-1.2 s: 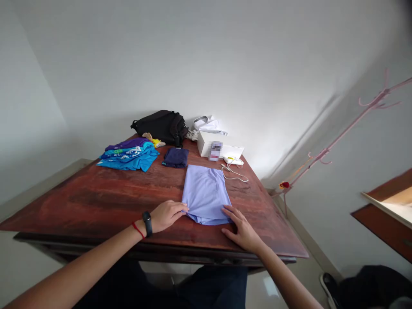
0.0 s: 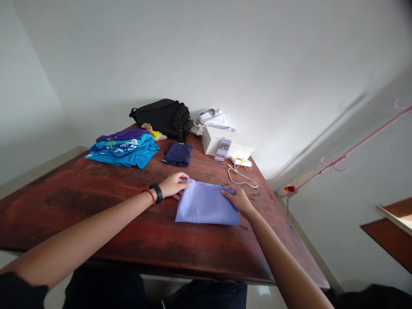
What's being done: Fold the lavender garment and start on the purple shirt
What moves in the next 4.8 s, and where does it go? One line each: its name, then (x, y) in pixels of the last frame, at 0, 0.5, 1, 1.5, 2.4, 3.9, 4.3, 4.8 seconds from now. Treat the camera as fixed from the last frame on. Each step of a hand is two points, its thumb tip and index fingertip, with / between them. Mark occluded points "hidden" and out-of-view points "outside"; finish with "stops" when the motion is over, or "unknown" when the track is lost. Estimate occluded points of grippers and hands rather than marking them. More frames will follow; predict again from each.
left hand: (192, 183)/(190, 180) (186, 181)/(190, 173) (188, 175)/(187, 167) (201, 206)/(205, 192) (198, 212)/(201, 187) (199, 202)/(202, 191) (191, 187)/(193, 177) (202, 209)/(207, 192)
right hand: (221, 191)/(221, 191) (222, 186)/(221, 188) (229, 186)/(232, 180) (205, 208)/(204, 188) (199, 212)/(199, 192) (204, 199)/(206, 186) (214, 190)/(215, 177) (202, 202)/(200, 188)

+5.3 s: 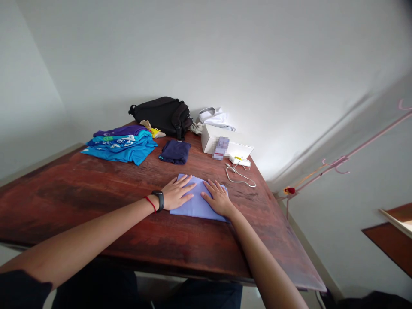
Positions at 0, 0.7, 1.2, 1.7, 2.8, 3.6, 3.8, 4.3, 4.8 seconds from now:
lavender garment: (200, 197) (200, 197) (200, 197) (201, 199) (200, 197) (195, 200) (192, 199) (184, 178) (179, 165)
left hand: (192, 195)/(196, 185) (177, 185)/(187, 176) (181, 184)/(175, 178) (183, 184)/(179, 177) (187, 185)/(188, 182) (176, 194)/(198, 183) (173, 188)/(192, 178) (165, 166)/(165, 168) (172, 158)/(169, 159)
right hand: (202, 193)/(204, 182) (220, 184)/(218, 180) unknown

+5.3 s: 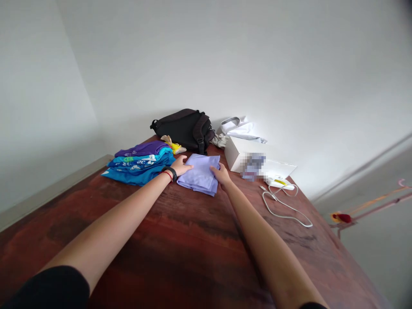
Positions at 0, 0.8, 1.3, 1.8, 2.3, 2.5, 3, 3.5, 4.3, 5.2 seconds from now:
purple shirt with pink stripes: (142, 149) (142, 149) (142, 149) (142, 149) (144, 146) (145, 146) (164, 140) (234, 254) (219, 268) (233, 258)
left hand: (195, 165)/(190, 157) (197, 169)/(193, 160) (202, 177)/(197, 166) (164, 149)/(159, 144) (156, 156)/(151, 150) (151, 152)/(146, 149) (163, 123)/(162, 129) (231, 171)/(221, 176) (233, 233)/(238, 204) (252, 200)/(249, 200)
right hand: (210, 164)/(213, 160) (213, 171)/(210, 167) (212, 169)/(210, 166) (223, 207)/(222, 197) (228, 222)/(224, 213) (228, 224)/(223, 216) (228, 226)/(222, 217) (244, 228)/(235, 214) (245, 229)/(235, 211) (250, 220)/(238, 216)

